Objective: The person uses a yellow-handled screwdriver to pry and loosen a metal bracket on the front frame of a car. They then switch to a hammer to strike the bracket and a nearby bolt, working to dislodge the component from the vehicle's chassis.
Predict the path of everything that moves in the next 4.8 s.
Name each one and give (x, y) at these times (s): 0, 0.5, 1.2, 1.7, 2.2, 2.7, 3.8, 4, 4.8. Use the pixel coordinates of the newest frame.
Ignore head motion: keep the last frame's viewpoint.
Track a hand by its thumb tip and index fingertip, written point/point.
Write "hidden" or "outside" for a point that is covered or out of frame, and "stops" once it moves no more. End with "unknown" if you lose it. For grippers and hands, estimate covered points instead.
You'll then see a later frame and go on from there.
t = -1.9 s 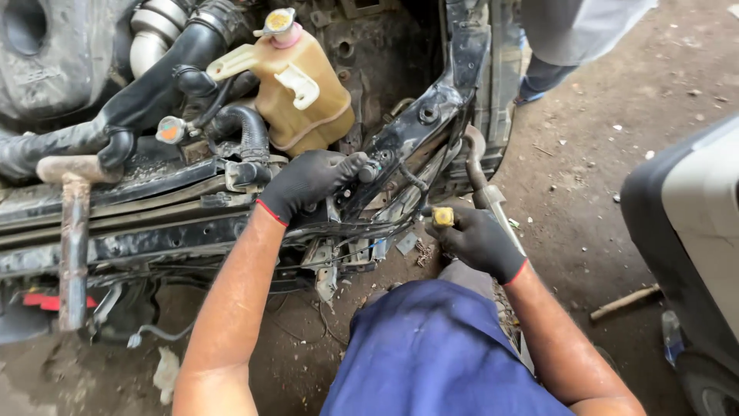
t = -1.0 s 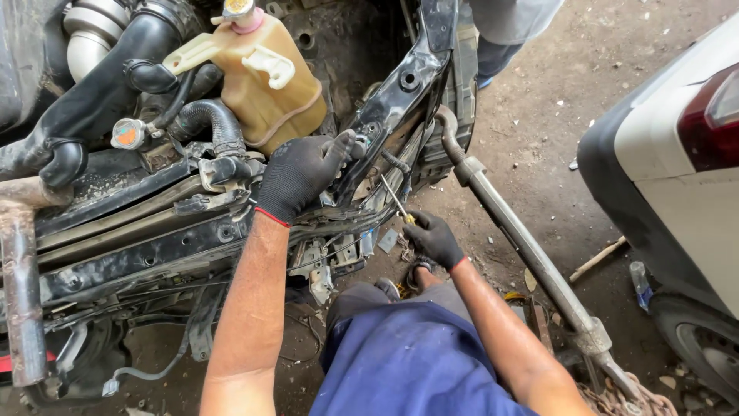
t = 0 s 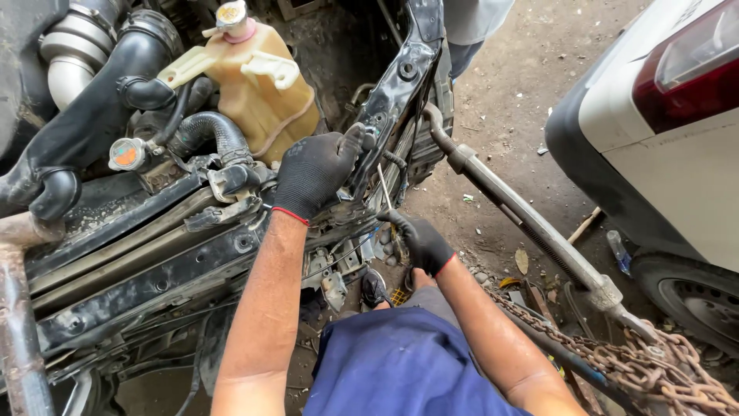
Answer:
yellow-handled screwdriver: (391, 220) (411, 227) (379, 230) (397, 164) (393, 173) hidden hidden hidden (428, 180)
left hand: (361, 128)/(348, 156) (373, 116)/(362, 142) (356, 134)/(341, 161) (359, 138)/(340, 166) (356, 131)/(344, 162) (355, 132)/(341, 162) (358, 136)/(341, 168) stops
right hand: (394, 213)/(382, 215) (412, 256)/(402, 217) (371, 258)/(368, 227) (376, 174)/(380, 160) (374, 184)/(378, 166) (360, 171)/(362, 160) (361, 157)/(364, 152) (365, 158)/(366, 151) (417, 177)/(412, 180)

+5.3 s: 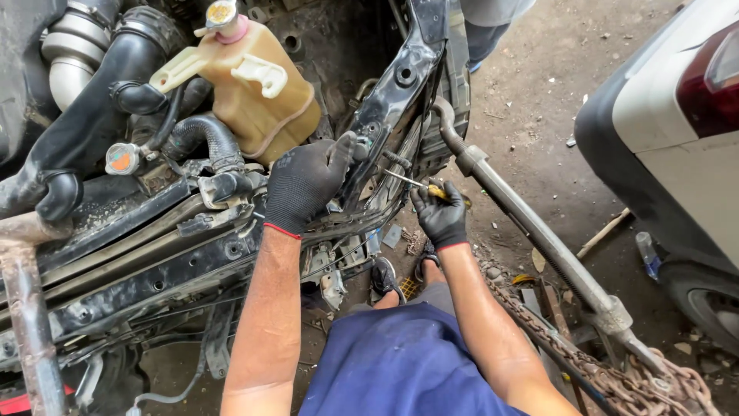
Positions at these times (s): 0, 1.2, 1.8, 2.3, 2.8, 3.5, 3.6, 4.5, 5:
yellow-handled screwdriver: (426, 187) (406, 194) (411, 200) (407, 216) (370, 223) (392, 217) (383, 217) (364, 201) (361, 173)
left hand: (351, 138)/(338, 165) (353, 134)/(344, 163) (354, 143)/(351, 161) (353, 142)/(343, 170) (351, 143)/(349, 167) (352, 136)/(359, 160) stops
right hand: (446, 183)/(434, 182) (418, 191)/(409, 197) (441, 210)/(418, 202) (411, 237)/(411, 219) (359, 221)/(369, 202) (381, 221)/(384, 200) (373, 220)/(378, 198) (362, 203)/(361, 179) (360, 191)/(357, 167)

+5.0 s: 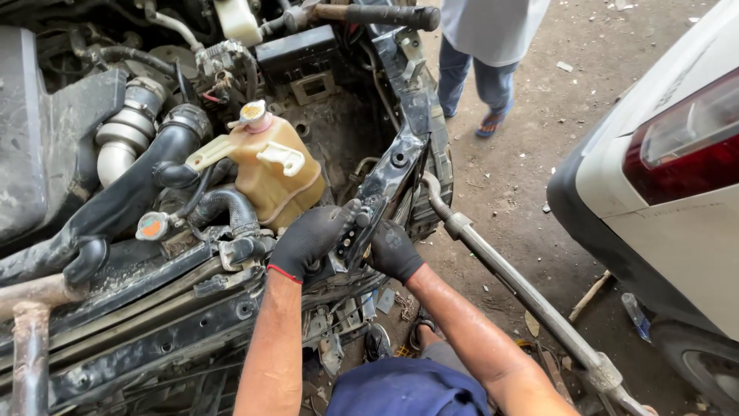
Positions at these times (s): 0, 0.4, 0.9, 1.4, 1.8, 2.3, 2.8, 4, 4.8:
yellow-handled screwdriver: (362, 232) (360, 213) (356, 191) (347, 169) (352, 164) (354, 191) (417, 309) (396, 266) (396, 282)
left hand: (357, 201)/(360, 225) (354, 203)/(340, 225) (351, 199)/(334, 216) (350, 204)/(322, 205) (352, 198)/(338, 222) (351, 197)/(339, 222) (354, 205)/(347, 225) stops
right hand: (361, 249)/(358, 227) (362, 240)/(357, 227) (358, 218)/(353, 208) (355, 207)/(348, 206) (351, 215)/(346, 215) (369, 227)/(369, 227) (426, 322)/(405, 294) (402, 286)/(400, 281) (389, 299)/(381, 263)

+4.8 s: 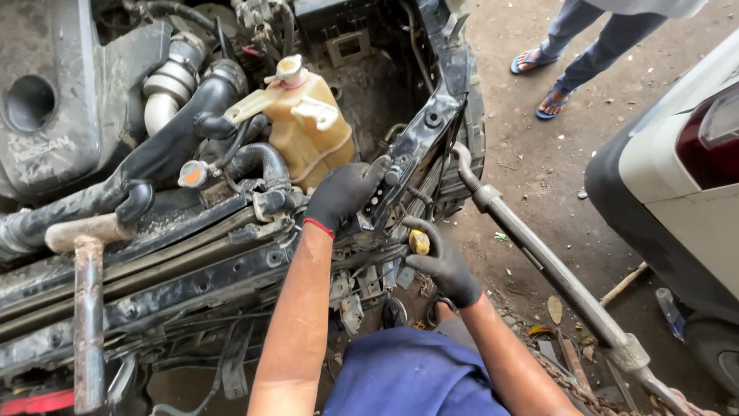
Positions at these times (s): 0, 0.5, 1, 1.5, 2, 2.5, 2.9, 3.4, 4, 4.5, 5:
yellow-handled screwdriver: (417, 239) (395, 219) (389, 218) (384, 186) (380, 159) (370, 134) (376, 125) (378, 139) (444, 270) (423, 244) (417, 231)
right hand: (408, 255)/(402, 221) (387, 234)/(397, 209) (386, 225)/(391, 205) (383, 203)/(384, 190) (385, 179)/(383, 169) (373, 154)/(366, 142) (356, 165)/(351, 157) (382, 178)/(383, 175) (451, 276)/(435, 269) (433, 267)/(426, 260) (424, 253)/(419, 248)

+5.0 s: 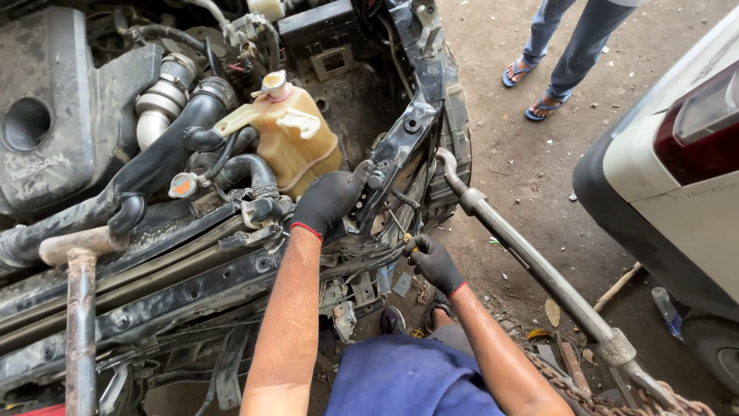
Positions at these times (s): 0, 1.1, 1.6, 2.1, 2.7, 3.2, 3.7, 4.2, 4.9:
yellow-handled screwdriver: (405, 235) (385, 226) (385, 226) (376, 226) (357, 208) (347, 198) (359, 178) (362, 164) (369, 150)
left hand: (367, 163)/(356, 192) (366, 163)/(361, 192) (364, 161)/(356, 193) (364, 168)/(356, 194) (363, 167)/(355, 194) (359, 173)/(339, 176) (359, 166)/(334, 168) (351, 161)/(350, 185) (351, 157)/(345, 183)
right hand: (412, 256)/(408, 251) (375, 232)/(378, 212) (374, 224)/(378, 211) (361, 224)/(361, 195) (357, 224)/(358, 204) (357, 195)/(352, 194) (369, 179)/(361, 187) (362, 176)/(363, 175) (346, 155)/(352, 148)

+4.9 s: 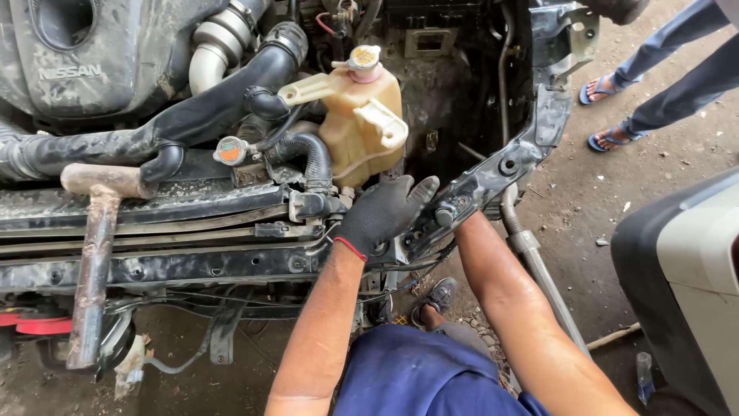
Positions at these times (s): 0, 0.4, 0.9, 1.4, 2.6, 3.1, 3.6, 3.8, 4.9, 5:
yellow-handled screwdriver: (431, 141) (443, 145) (486, 279) (467, 278) (434, 260) (438, 268) (436, 262) (439, 258) (426, 276) (426, 271)
left hand: (435, 180)/(410, 194) (435, 187)/(410, 212) (439, 189)/(415, 206) (440, 189)/(417, 205) (448, 230)/(438, 201) unknown
right hand: (404, 138)/(413, 131) (430, 148)/(442, 139) (480, 282)/(480, 274) (477, 303)/(482, 285) (429, 281)/(429, 266) (438, 292)/(435, 282) (435, 284)/(430, 272) (436, 281)/(431, 276) (416, 282)/(434, 257) (414, 276)/(433, 252)

